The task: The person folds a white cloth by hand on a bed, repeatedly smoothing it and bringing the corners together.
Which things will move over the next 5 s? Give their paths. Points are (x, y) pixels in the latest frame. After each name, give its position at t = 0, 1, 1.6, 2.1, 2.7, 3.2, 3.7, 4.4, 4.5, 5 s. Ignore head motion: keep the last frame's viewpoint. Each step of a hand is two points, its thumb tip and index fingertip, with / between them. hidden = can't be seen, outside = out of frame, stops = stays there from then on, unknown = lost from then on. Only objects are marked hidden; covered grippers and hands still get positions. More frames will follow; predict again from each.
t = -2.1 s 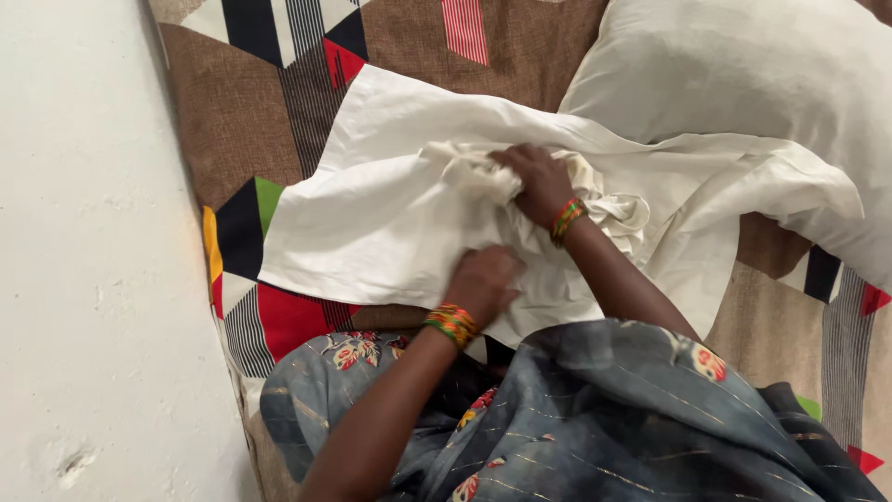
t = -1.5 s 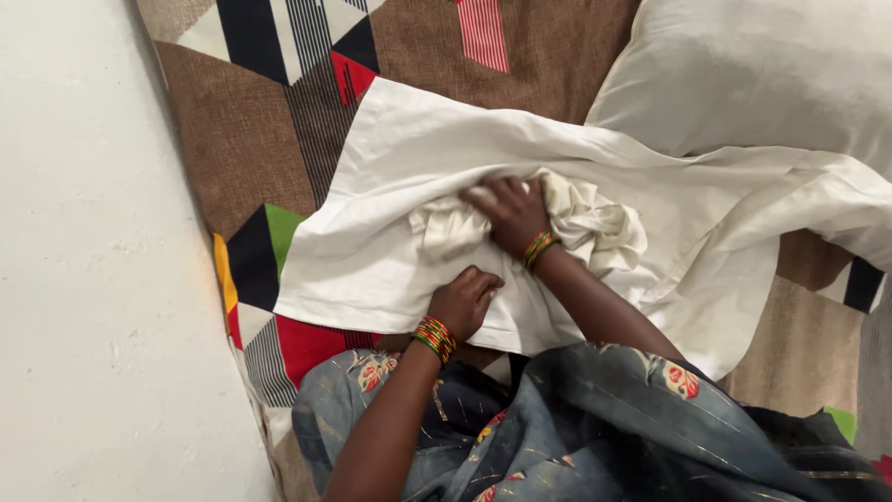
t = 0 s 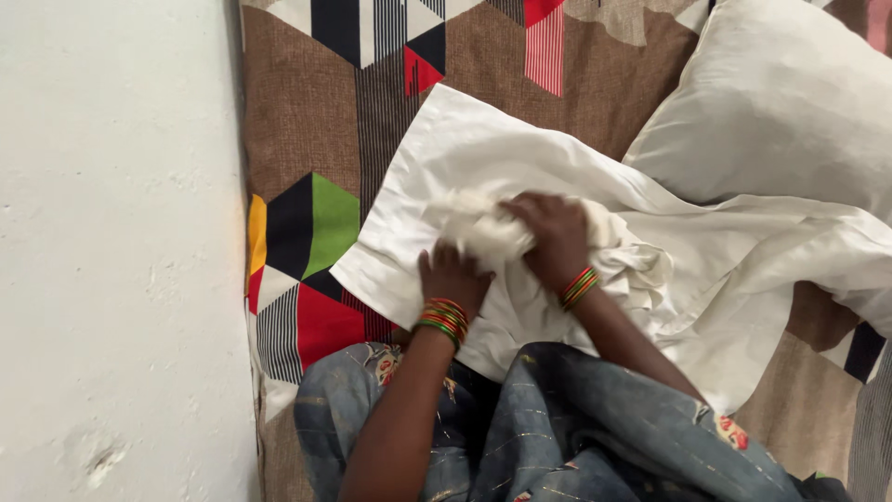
white pillowcase: (544, 258) (542, 250) (539, 244) (550, 252) (555, 251) (562, 234) (553, 239) (562, 240) (553, 239) (582, 256)
crumpled off-white cloth: (551, 244) (511, 207) (562, 157) (495, 176) (665, 227) (588, 285) (677, 288) (747, 366) (694, 344) (694, 371)
left hand: (488, 263)/(472, 234) (487, 233)/(464, 194) (492, 238)/(461, 187) (472, 217)/(435, 175) (468, 219)/(433, 167) (428, 227)/(390, 182) (410, 245)/(365, 202) (396, 208)/(345, 169) (404, 215)/(337, 178) (427, 238)/(379, 223)
right hand: (522, 241)/(508, 206) (503, 207)/(479, 175) (559, 147)/(539, 115) (455, 172)/(430, 152) (673, 220)/(652, 198) (555, 297)/(530, 279) (663, 292)/(643, 287) (735, 366)/(729, 331) (702, 364)/(688, 313) (669, 381)/(654, 316)

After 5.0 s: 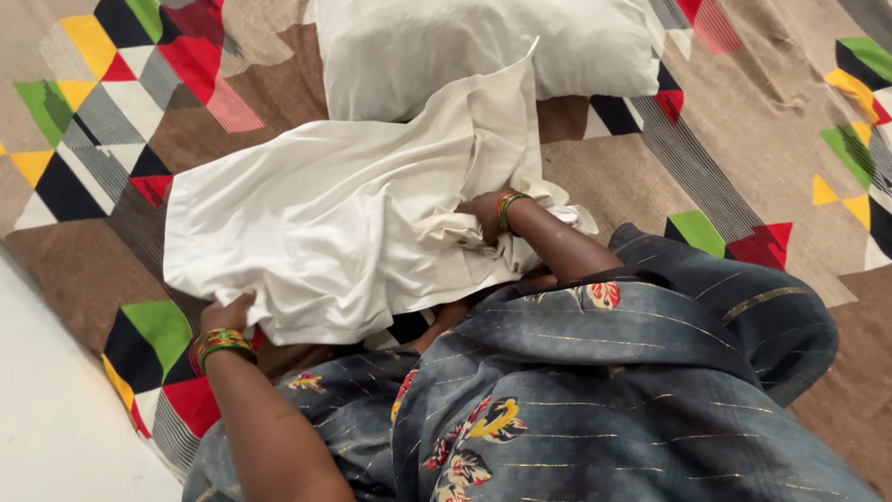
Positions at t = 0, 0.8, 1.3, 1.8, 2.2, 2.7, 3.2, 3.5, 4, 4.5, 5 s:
white pillowcase: (369, 216) (305, 221) (285, 284) (308, 272) (334, 250) (317, 258) (316, 254) (317, 260) (334, 255) (344, 263) (334, 263)
crumpled off-white cloth: (509, 227) (460, 165) (559, 145) (508, 161) (515, 89) (397, 106) (368, 220) (393, 208) (453, 182) (536, 167) (486, 77)
left hand: (254, 292)/(221, 310) (59, 356)/(70, 319) outside (114, 276)/(134, 258) (271, 227)/(241, 213) (377, 255)/(362, 217) (358, 249)/(350, 231) (355, 250)/(353, 243) (356, 246)/(356, 233) (378, 258)/(385, 252) (397, 268)/(401, 242)
right hand: (494, 248)/(457, 214) (454, 178)/(442, 146) (482, 147)/(473, 102) (511, 129)/(514, 102) (497, 72)/(503, 41) (388, 127)/(385, 111) (349, 241)/(315, 236) (359, 212)/(333, 204) (453, 163)/(442, 136) (526, 160)/(516, 150) (490, 124)/(491, 116)

